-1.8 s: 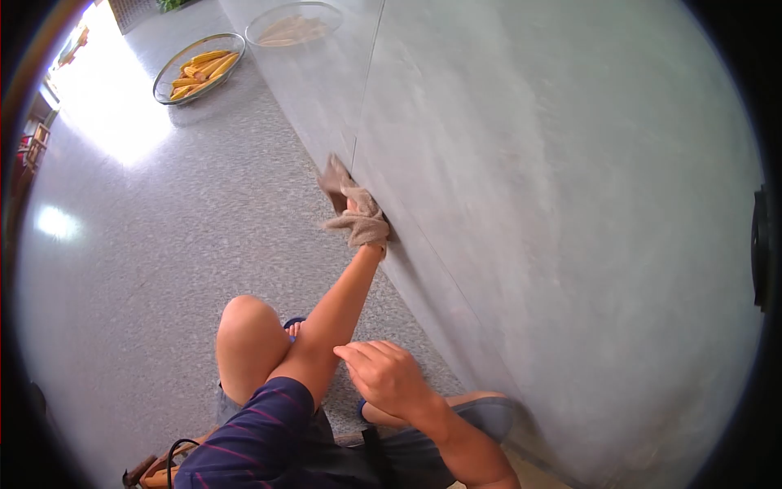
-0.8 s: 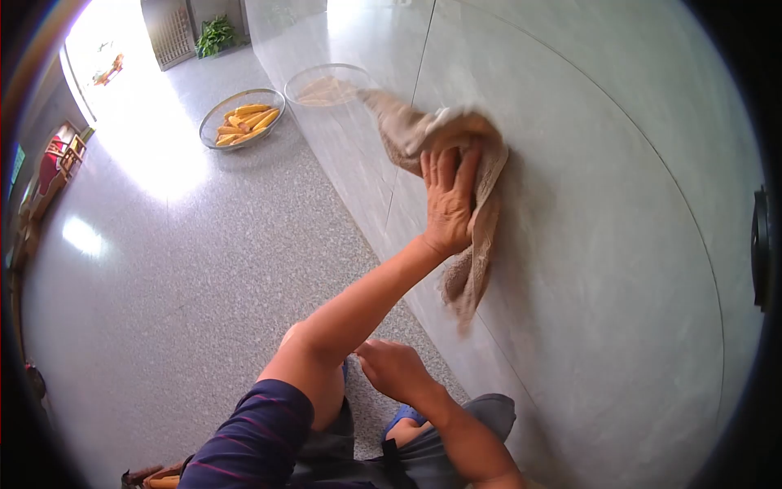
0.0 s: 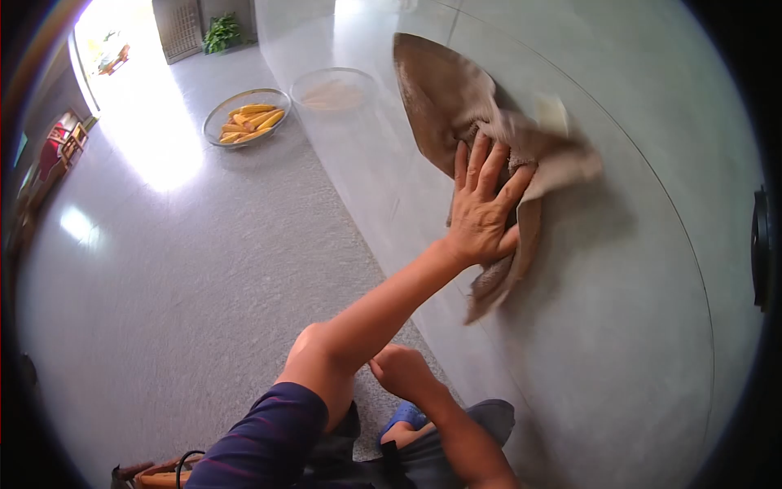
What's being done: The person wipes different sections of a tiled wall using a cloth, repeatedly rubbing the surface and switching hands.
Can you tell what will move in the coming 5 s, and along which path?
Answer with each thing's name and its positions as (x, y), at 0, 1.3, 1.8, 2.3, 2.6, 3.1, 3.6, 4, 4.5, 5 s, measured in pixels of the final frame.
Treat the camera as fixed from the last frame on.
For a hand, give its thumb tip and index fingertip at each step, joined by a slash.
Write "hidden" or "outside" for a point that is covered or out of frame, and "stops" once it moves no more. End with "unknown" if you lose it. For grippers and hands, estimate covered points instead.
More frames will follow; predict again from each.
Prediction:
brown cloth: (489, 147) (440, 252) (483, 213) (422, 187) (523, 85) (430, 76) (561, 256) (427, 256) (436, 283) (398, 234)
left hand: (516, 204)/(514, 160) (434, 223)/(427, 220) (518, 251)/(498, 205) (419, 153)/(411, 145) (546, 112)/(535, 54) (450, 48)/(427, 27) (544, 310)/(566, 291) (460, 243)/(441, 228) (436, 300)/(427, 279) (377, 215)/(403, 202)
right hand: (373, 360)/(372, 357) (374, 377)/(374, 368) (372, 379)/(372, 365) (380, 377)/(376, 363) (373, 371)/(369, 356) (369, 365)/(365, 351) (369, 364)/(368, 355) (375, 373)/(375, 371) (363, 378)/(359, 362) (378, 380)/(373, 366)

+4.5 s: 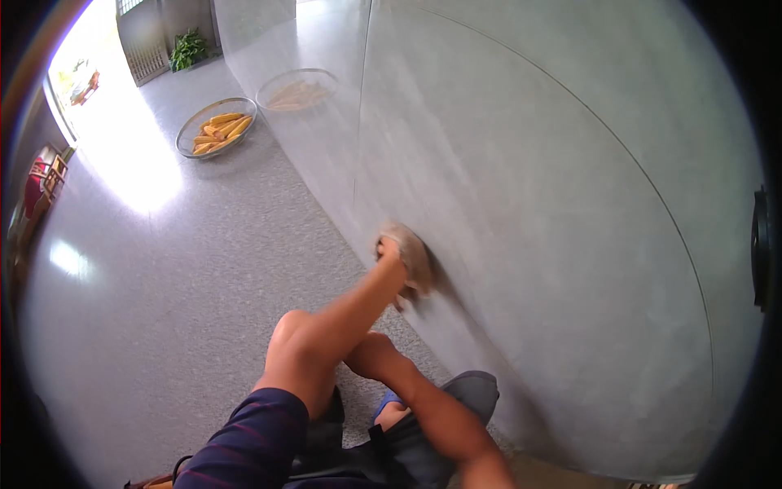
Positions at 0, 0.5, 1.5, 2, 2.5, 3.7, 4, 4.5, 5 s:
brown cloth: (408, 258) (365, 215) (418, 258) (457, 306) (400, 342) (326, 338) (305, 333) (314, 309) (385, 267)
left hand: (410, 274)/(400, 256) (343, 198)/(367, 184) (385, 253)/(401, 254) (383, 282)/(456, 266) (410, 366)/(428, 335) (316, 310)/(342, 302) (298, 308)/(335, 299) (314, 291)/(342, 288) (379, 257)/(403, 246)
right hand: (343, 352)/(337, 337) (356, 351)/(350, 339) (341, 338)/(340, 333) (350, 346)/(352, 319) (394, 340)/(396, 321) (418, 401)/(418, 403) (403, 382)/(403, 384) (390, 366)/(391, 369) (413, 344)/(414, 348)

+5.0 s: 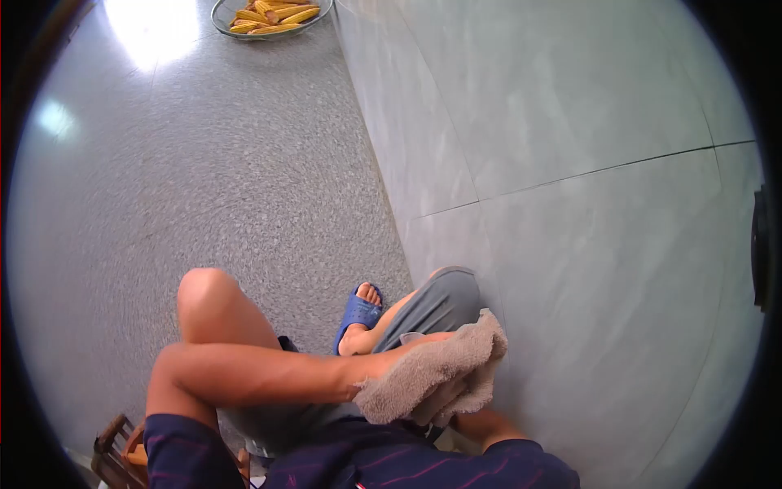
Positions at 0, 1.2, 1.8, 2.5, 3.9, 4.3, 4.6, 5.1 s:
brown cloth: (440, 375) (317, 352) (388, 203) (423, 156) (413, 241) (406, 128) (420, 162) (399, 109)
left hand: (441, 370)/(469, 351) (320, 353)/(360, 328) (398, 228)/(404, 228) (430, 138)/(435, 134) (419, 229)/(407, 226) (442, 146)/(424, 124) (438, 159)/(418, 148) (428, 115)/(414, 99)
right hand: (409, 373)/(407, 372) (400, 363)/(400, 362) (420, 329)/(418, 330) (487, 297)/(477, 285) (444, 271)/(427, 259) stops

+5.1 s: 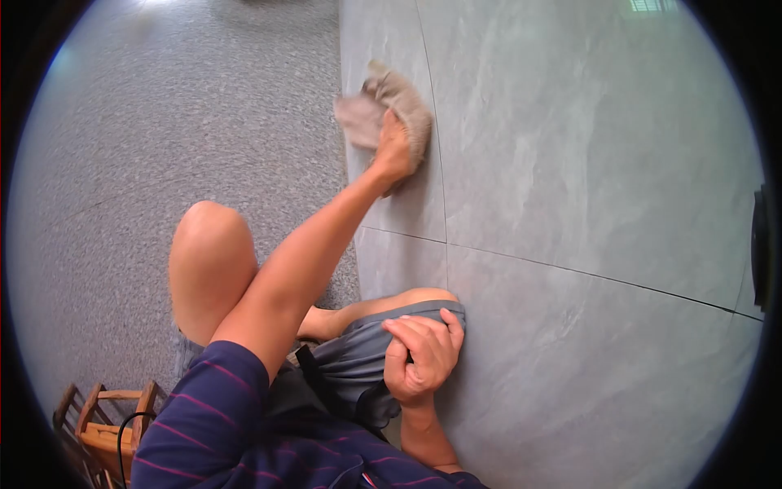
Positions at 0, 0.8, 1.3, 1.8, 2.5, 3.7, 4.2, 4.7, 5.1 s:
brown cloth: (386, 116) (356, 164) (405, 170) (577, 227) (693, 280) (444, 132) (542, 220) (390, 167) (437, 137)
left hand: (417, 133)/(406, 108) (370, 144)/(362, 142) (432, 186)/(407, 160) (573, 305)/(602, 269) (651, 362)/(678, 330) (477, 165)/(478, 129) (545, 297)/(571, 251) (411, 169)/(404, 154) (460, 169)/(461, 136)
right hand: (408, 334)/(393, 327) (409, 336)/(394, 327) (409, 335)/(399, 329) (394, 326)/(394, 314) (422, 321)/(416, 316) stops

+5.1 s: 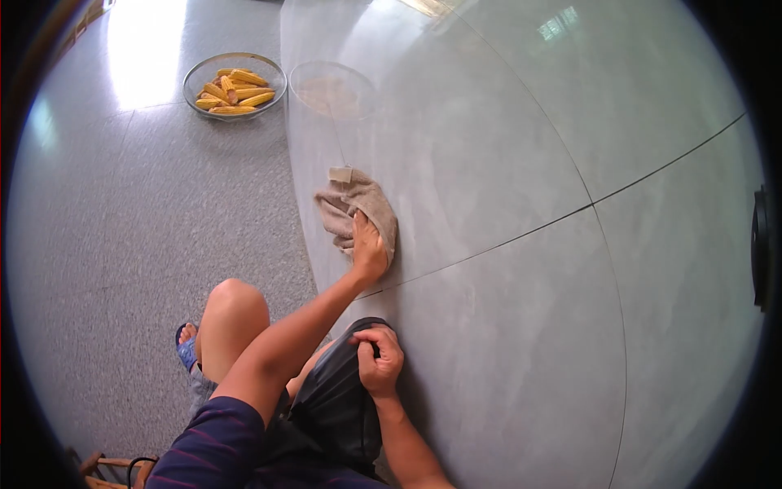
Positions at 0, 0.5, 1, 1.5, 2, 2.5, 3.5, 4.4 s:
brown cloth: (358, 214) (364, 223) (342, 241) (356, 215) (455, 215) (434, 208) (389, 202) (329, 262)
left hand: (379, 232)/(375, 209) (383, 235)/(372, 209) (359, 237)/(346, 221) (386, 245)/(379, 223) (470, 308)/(490, 278) (467, 231)/(464, 206) (415, 193)/(407, 167) (347, 255)/(346, 247)

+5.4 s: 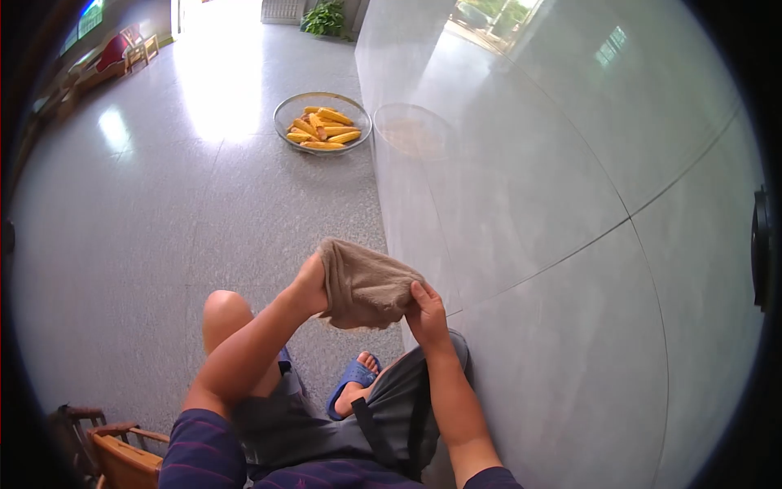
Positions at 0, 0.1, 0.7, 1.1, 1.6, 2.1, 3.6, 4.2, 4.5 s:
brown cloth: (364, 285) (371, 288) (379, 306) (374, 309) (421, 205) (407, 267) (392, 239) (395, 225) (399, 305)
left hand: (337, 242)/(361, 248) (337, 248)/(357, 255) (375, 280)/(389, 284) (367, 273)/(384, 287) (323, 240)/(337, 242) (310, 231)/(326, 232) (299, 205)/(315, 205) (291, 201)/(306, 199) (294, 201)/(308, 199)
right hand: (415, 284)/(402, 275) (426, 283)/(411, 274) (396, 297)/(385, 284) (373, 302)/(376, 281) (409, 223)/(405, 211) (409, 280)/(412, 278) (399, 267)/(400, 264) (400, 253)/(403, 250) (404, 289)/(408, 290)

